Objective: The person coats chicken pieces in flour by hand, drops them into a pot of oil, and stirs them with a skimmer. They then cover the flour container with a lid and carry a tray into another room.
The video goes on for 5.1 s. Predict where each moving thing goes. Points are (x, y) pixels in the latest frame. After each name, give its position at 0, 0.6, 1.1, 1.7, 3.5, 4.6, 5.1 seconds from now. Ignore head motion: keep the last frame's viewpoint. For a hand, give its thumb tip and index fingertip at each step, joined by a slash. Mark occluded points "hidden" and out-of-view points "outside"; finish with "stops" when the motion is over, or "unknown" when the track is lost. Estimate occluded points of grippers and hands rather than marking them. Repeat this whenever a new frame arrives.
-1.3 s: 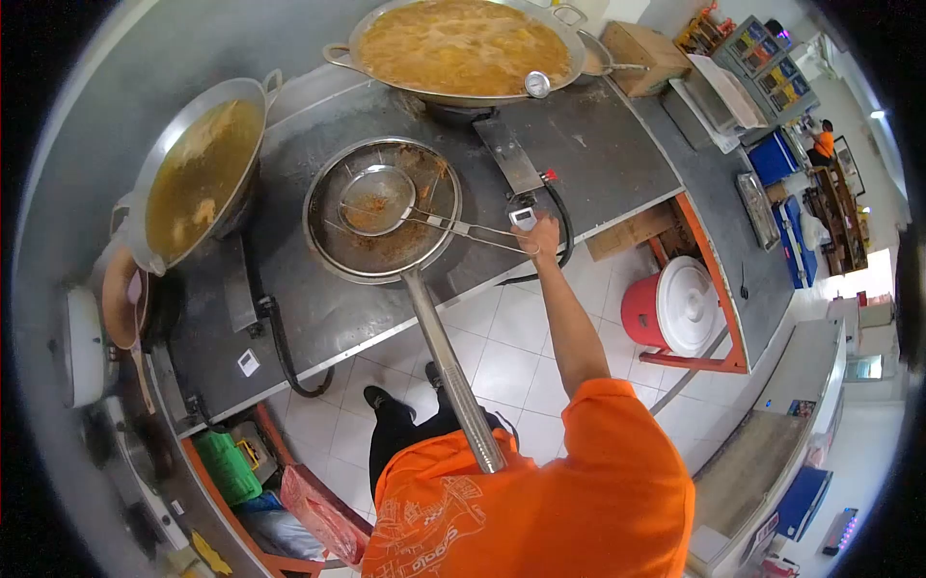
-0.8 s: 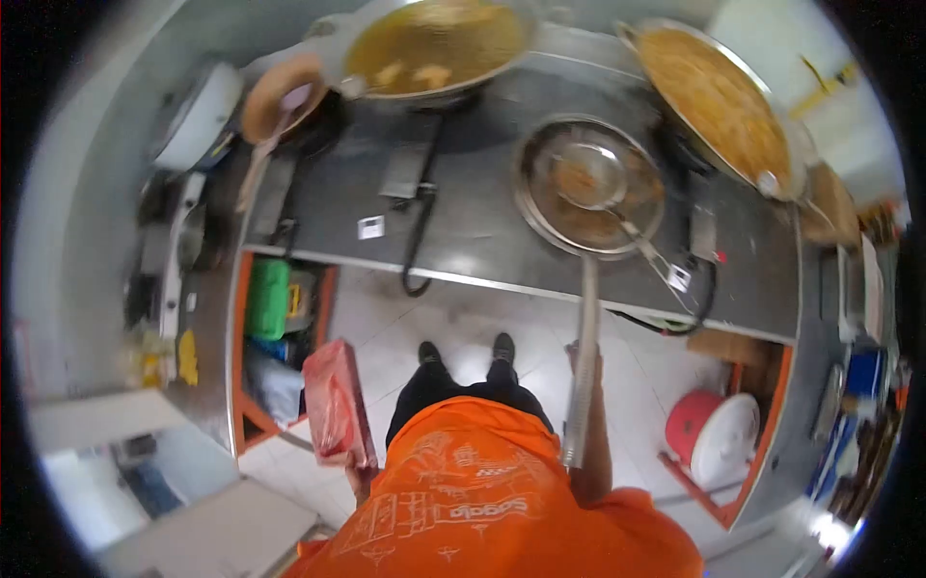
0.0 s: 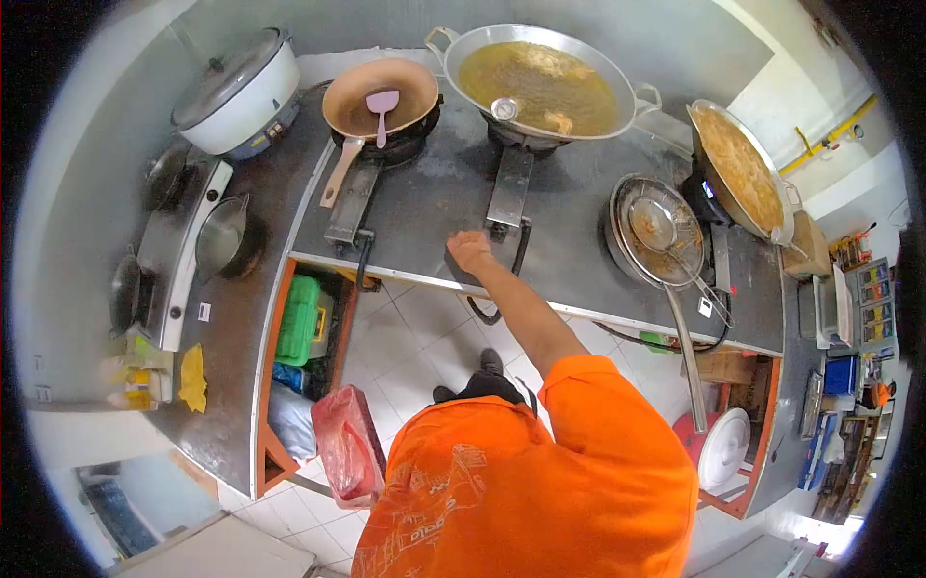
red plastic-wrapped tray: (349, 447) (337, 396) (314, 393) (298, 530) (98, 470) (82, 481) hidden
left hand: (353, 467)/(359, 455) (342, 406)/(350, 397) (353, 461)/(358, 451) (367, 538)/(366, 529) (123, 483)/(127, 481) (99, 484)/(101, 484) (110, 533)/(115, 538)
right hand: (459, 248)/(456, 243) (494, 211)/(494, 212) (437, 275)/(439, 260) (359, 376)/(356, 362) (179, 411)/(181, 409) (97, 412)/(98, 412) (89, 434)/(91, 434)

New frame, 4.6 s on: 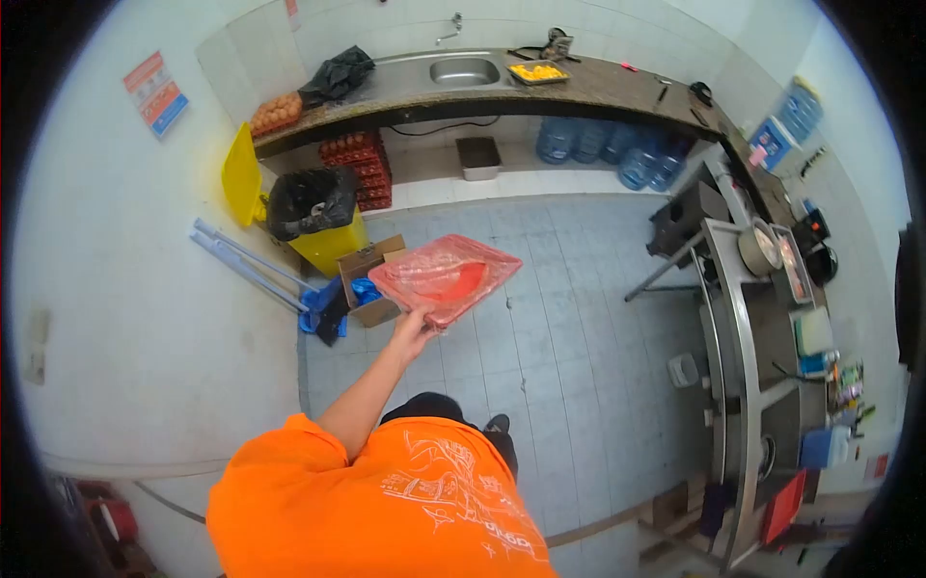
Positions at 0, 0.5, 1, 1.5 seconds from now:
red plastic-wrapped tray: (446, 279) (421, 66) (423, 42) (441, 59)
left hand: (430, 306)/(433, 304) (409, 113)/(399, 116) (394, 88)/(395, 94) (565, 253)/(562, 265)
right hand: (551, 483)/(546, 485) (618, 339)/(613, 343) (598, 343)/(593, 352) (581, 362)/(576, 368)

